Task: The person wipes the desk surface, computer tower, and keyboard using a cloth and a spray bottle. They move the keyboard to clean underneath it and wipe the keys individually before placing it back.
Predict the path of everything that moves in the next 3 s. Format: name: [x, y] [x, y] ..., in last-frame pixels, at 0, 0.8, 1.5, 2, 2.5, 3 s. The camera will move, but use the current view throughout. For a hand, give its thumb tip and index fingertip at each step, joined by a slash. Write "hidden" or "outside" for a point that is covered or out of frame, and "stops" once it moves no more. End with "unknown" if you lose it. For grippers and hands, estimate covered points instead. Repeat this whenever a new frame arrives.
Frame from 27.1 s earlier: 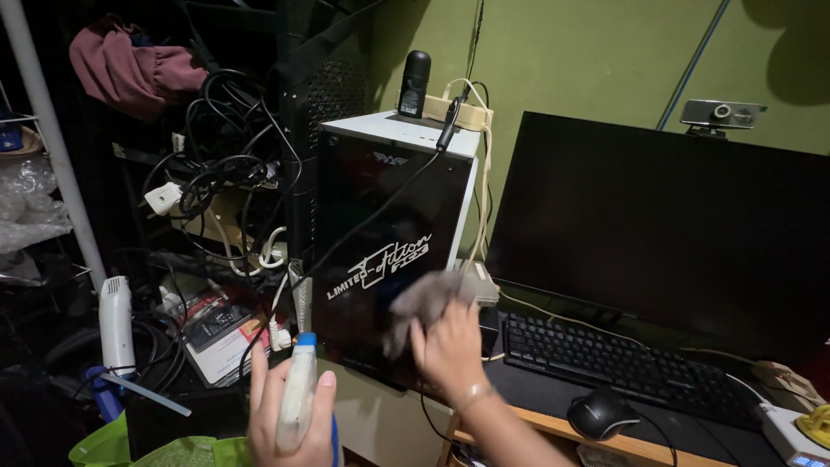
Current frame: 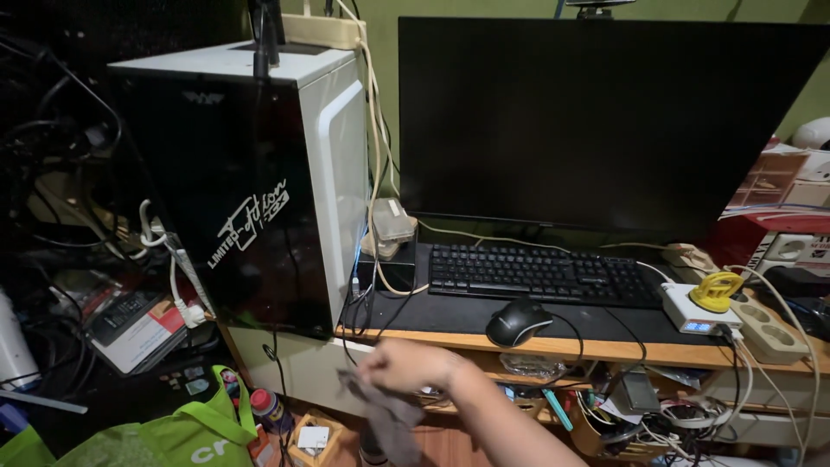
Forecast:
gray cleaning cloth: [386, 413] [512, 447] outside [653, 457] [652, 414] [648, 331]
left hand: [391, 452]/[388, 448] [459, 383]/[456, 381] [441, 290]/[438, 308] stops

